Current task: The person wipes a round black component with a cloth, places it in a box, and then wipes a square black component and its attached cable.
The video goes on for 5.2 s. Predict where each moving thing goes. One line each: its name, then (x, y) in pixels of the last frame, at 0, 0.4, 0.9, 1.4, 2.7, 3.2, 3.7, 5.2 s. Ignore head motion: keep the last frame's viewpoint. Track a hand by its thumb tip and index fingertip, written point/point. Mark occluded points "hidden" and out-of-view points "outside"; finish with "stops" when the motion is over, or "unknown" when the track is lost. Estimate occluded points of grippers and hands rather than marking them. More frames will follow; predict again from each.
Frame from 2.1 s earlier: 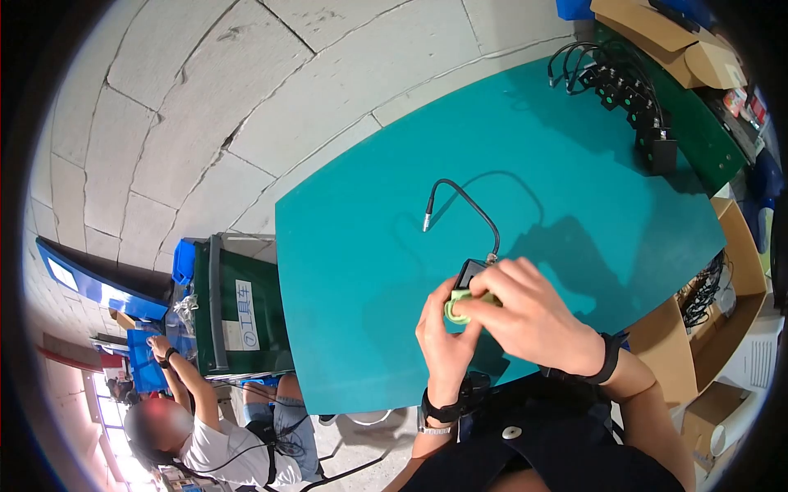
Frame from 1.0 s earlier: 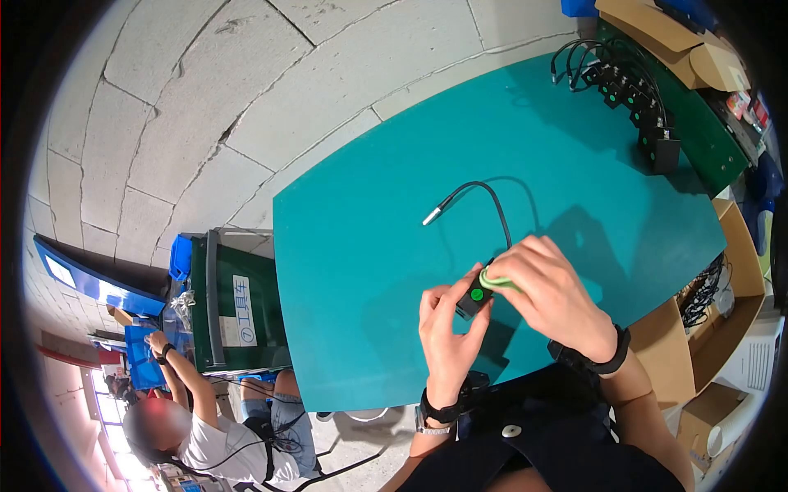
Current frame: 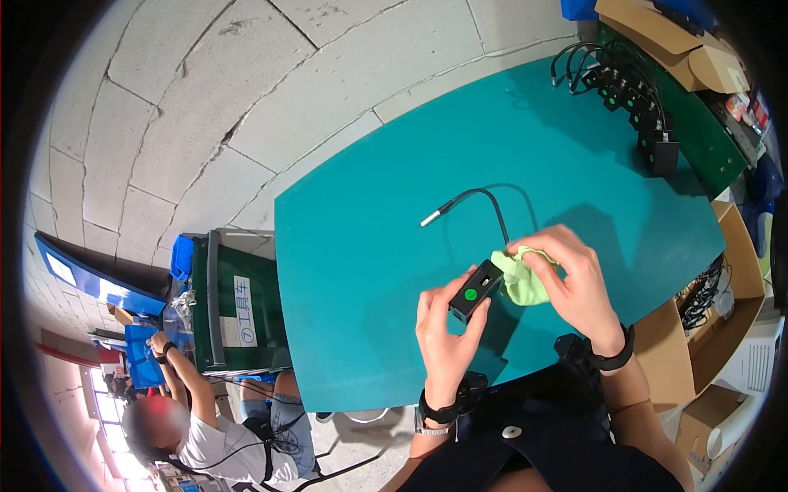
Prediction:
square black component with cable: (475, 290) (478, 292) (473, 296) (478, 288) (456, 286) (443, 287) (446, 267) (406, 274)
light green cloth: (523, 277) (533, 262) (487, 268) (525, 273) (478, 244) (476, 251) (478, 284) (467, 281)
left hand: (483, 301)/(468, 277) (485, 301)/(469, 278) (486, 299)/(465, 278) (487, 298)/(470, 275) (453, 295)/(422, 279) (398, 301)/(413, 261) (409, 300)/(417, 271) (391, 302)/(410, 269)
right hand: (527, 252)/(526, 242) (540, 238)/(548, 233) (501, 278)/(489, 266) (517, 268)/(518, 256) (485, 275)/(469, 248) (473, 286)/(455, 248) (462, 328)/(437, 310) (462, 287)/(462, 272)

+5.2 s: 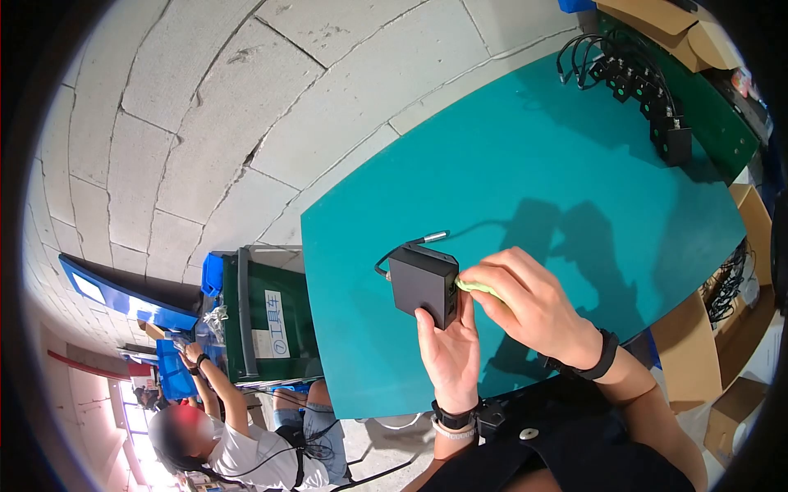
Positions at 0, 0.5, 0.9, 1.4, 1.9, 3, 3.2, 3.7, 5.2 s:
square black component with cable: (425, 284) (435, 282) (434, 281) (443, 281) (456, 310) (443, 363) (451, 360) hidden (472, 325)
light green cloth: (480, 289) (488, 297) (486, 311) (492, 311) (508, 301) (454, 351) (452, 334) (457, 341) (497, 318)
left hand: (411, 312)/(428, 279) (420, 310)/(435, 281) (420, 308)/(444, 279) (434, 308)/(443, 278) (419, 318)/(437, 285) (402, 357)/(419, 294) (411, 362)/(423, 300) unknown
right hand: (476, 295)/(474, 281) (480, 296)/(481, 286) (479, 313)/(481, 304) (484, 310)/(487, 304) (493, 293)/(483, 274) (481, 361)/(448, 339) (475, 359)/(449, 327) (478, 365)/(456, 341) (484, 303)/(488, 296)

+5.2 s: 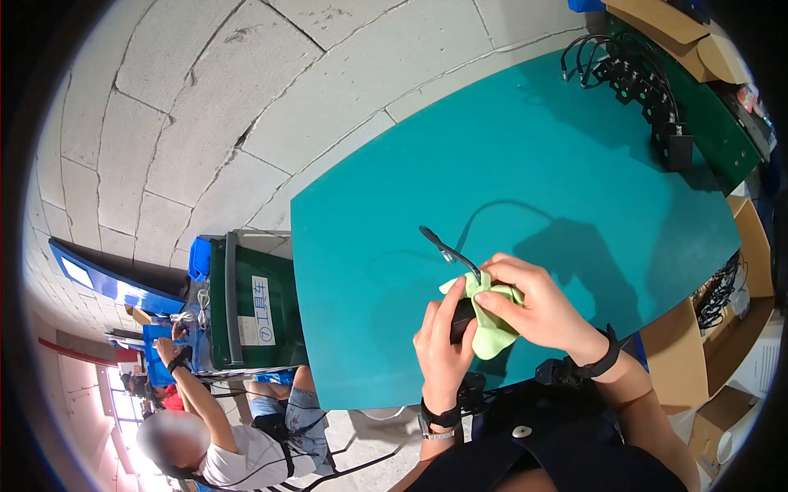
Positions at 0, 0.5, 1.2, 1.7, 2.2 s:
square black component with cable: (464, 320) (471, 345) (458, 371) (412, 358) (418, 348)
light green cloth: (491, 314) (495, 246) (552, 181) (544, 226) (559, 258)
left hand: (480, 313)/(456, 279) (489, 347)/(486, 325) (472, 377)/(451, 356) (384, 351)/(382, 337) (386, 334)/(386, 322)
right hand: (478, 297)/(482, 290) (495, 225)/(478, 236) (551, 170)/(537, 165) (568, 185)/(529, 194) (574, 222)/(526, 225)

